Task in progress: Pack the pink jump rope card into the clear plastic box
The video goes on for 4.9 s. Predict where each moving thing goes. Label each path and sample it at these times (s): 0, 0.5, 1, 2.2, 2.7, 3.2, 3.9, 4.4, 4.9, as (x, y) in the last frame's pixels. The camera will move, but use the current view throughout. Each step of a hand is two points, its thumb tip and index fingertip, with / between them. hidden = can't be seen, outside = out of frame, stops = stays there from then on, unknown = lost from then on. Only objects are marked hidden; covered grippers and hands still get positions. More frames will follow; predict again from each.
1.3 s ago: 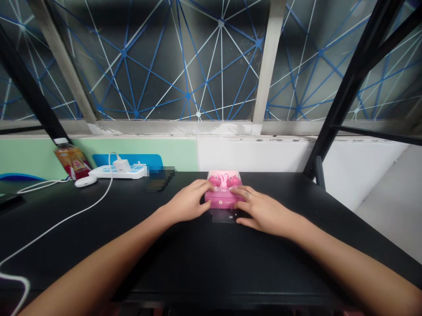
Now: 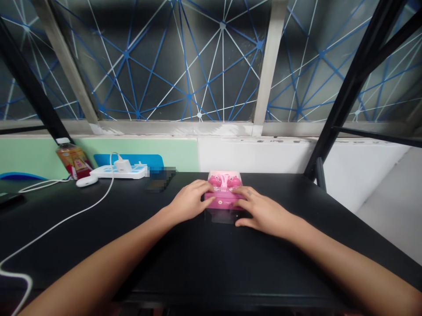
pink jump rope on card: (224, 190) (225, 190) (224, 191) (224, 191) (225, 193) (225, 192) (226, 196) (225, 200) (235, 235)
clear plastic box: (224, 192) (225, 193) (224, 193) (224, 193) (225, 194) (225, 195) (226, 193) (226, 189) (227, 179)
left hand: (213, 198)/(216, 193) (197, 205)/(218, 193) (210, 202)/(216, 193) (213, 202)/(217, 197) (203, 203)/(218, 197) (214, 201)/(220, 198) (214, 199)/(218, 199) (215, 196)/(217, 191) (213, 183)/(214, 178)
right hand: (237, 224)/(234, 208) (239, 222)/(235, 209) (239, 225)/(234, 210) (241, 205)/(235, 193) (246, 206)/(234, 193) (244, 200)/(240, 195) (243, 223)/(238, 194) (240, 244)/(237, 252) (251, 250)/(240, 250)

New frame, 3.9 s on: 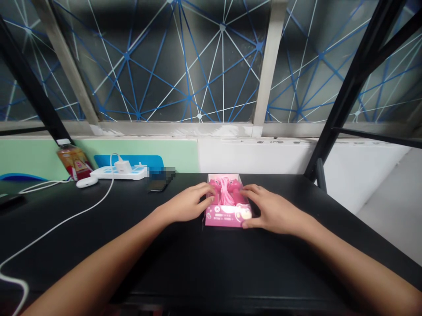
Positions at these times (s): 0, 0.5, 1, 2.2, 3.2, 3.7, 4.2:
pink jump rope on card: (226, 197) (226, 200) (235, 236) (228, 232) (232, 223) (232, 210) (231, 204)
clear plastic box: (226, 193) (226, 189) (227, 179) (221, 180) (222, 180) (229, 186) (229, 189)
left hand: (215, 199)/(219, 199) (215, 196)/(217, 191) (213, 183)/(215, 178) (214, 217)/(211, 209) (206, 190)/(211, 187) (214, 200)/(221, 198) (211, 200)/(220, 199)
right hand: (243, 223)/(238, 194) (240, 245)/(237, 253) (252, 251)/(241, 251) (240, 212)/(236, 205) (235, 246)/(221, 228) (233, 222)/(225, 211) (228, 272)/(218, 243)

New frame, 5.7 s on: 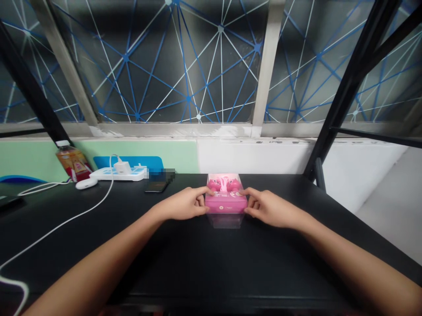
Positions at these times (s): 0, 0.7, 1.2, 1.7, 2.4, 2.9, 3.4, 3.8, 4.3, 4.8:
pink jump rope on card: (225, 193) (224, 191) (224, 192) (223, 192) (224, 193) (226, 193) (227, 197) (231, 226) stops
clear plastic box: (225, 195) (224, 194) (224, 194) (223, 194) (224, 195) (226, 194) (227, 188) (225, 179) stops
left hand: (208, 208)/(216, 199) (211, 205)/(218, 196) (215, 208)/(219, 198) (209, 205)/(216, 199) (207, 207)/(219, 199) (215, 199)/(220, 200) (215, 198)/(215, 194) (213, 185)/(212, 183) (217, 209)/(217, 200) (216, 206)/(214, 203)
right hand: (248, 210)/(239, 198) (243, 228)/(234, 211) (243, 206)/(238, 206) (244, 206)/(237, 203) (247, 208)/(236, 204) (241, 206)/(234, 197) (240, 235)/(238, 244) (261, 315)/(237, 302) (239, 210)/(237, 196) (239, 205)/(237, 202)

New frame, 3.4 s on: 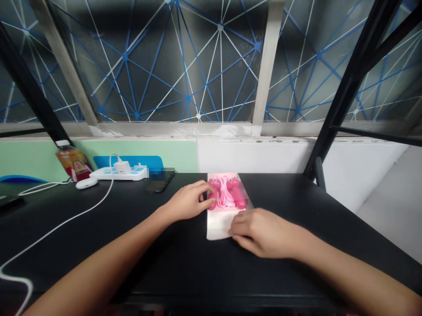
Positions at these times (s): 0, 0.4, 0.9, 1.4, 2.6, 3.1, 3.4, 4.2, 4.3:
pink jump rope on card: (227, 199) (231, 230) (230, 227) (228, 229) (229, 222) (229, 210) (229, 215) (225, 197) (224, 196)
clear plastic box: (227, 190) (225, 181) (224, 180) (224, 180) (222, 182) (227, 187) (227, 186) (224, 194) (224, 194)
left hand: (215, 201)/(216, 196) (213, 187)/(213, 185) (217, 212)/(217, 203) (216, 209)/(215, 205) (207, 192)/(212, 187) (212, 201)/(220, 198) (210, 199)/(220, 195) (210, 199)/(217, 200) (213, 204)/(217, 199)
right hand: (240, 238)/(238, 247) outside/(237, 305) (239, 212)/(237, 198) (239, 208)/(237, 204) (230, 241)/(216, 230) (228, 224)/(222, 214) (232, 295)/(217, 259) (242, 216)/(237, 194) (241, 216)/(237, 194)

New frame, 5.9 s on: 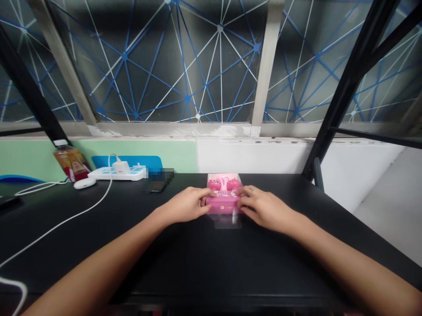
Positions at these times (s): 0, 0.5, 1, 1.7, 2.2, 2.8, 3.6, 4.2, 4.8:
pink jump rope on card: (224, 192) (224, 192) (224, 193) (225, 192) (225, 192) (226, 198) (226, 226) stops
clear plastic box: (224, 195) (224, 195) (224, 195) (225, 193) (225, 194) (225, 191) (222, 177) stops
left hand: (210, 206)/(217, 200) (210, 206)/(217, 199) (211, 205)/(216, 199) (211, 203)/(218, 195) (207, 205)/(217, 200) (214, 203)/(217, 199) (211, 185)/(213, 179) (216, 212)/(208, 208) (216, 212)/(207, 208)
right hand: (245, 209)/(242, 210) (244, 213)/(241, 215) (242, 221)/(242, 214) (242, 202)/(235, 200) (244, 205)/(236, 200) (236, 233)/(229, 208) (238, 230)/(232, 232) (235, 211)/(233, 204) (236, 212)/(234, 200)

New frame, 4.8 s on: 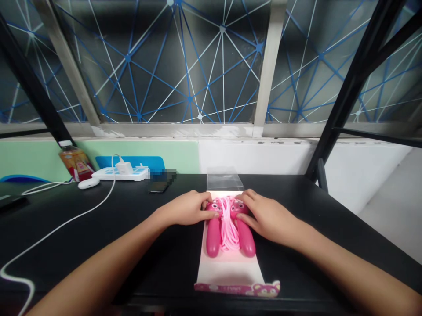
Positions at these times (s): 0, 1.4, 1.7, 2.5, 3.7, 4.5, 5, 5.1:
pink jump rope on card: (229, 230) (230, 207) (234, 212) (233, 201) (227, 196) (226, 189) (225, 183) (226, 182)
clear plastic box: (224, 180) (227, 183) (231, 186) (231, 189) (226, 193) (226, 192) (225, 186) (226, 186)
left hand: (219, 215)/(210, 210) (212, 196)/(220, 193) (213, 199)/(223, 195) (214, 199)/(224, 195) (217, 219)/(224, 197) (208, 207)/(217, 195) (211, 196)/(216, 190) (212, 196)/(217, 190)
right hand: (239, 215)/(237, 203) (230, 212)/(224, 203) (229, 265)/(224, 248) (231, 253)/(219, 229) (240, 210)/(236, 191) (249, 207)/(238, 195) (243, 198)/(234, 188) (244, 198)/(235, 188)

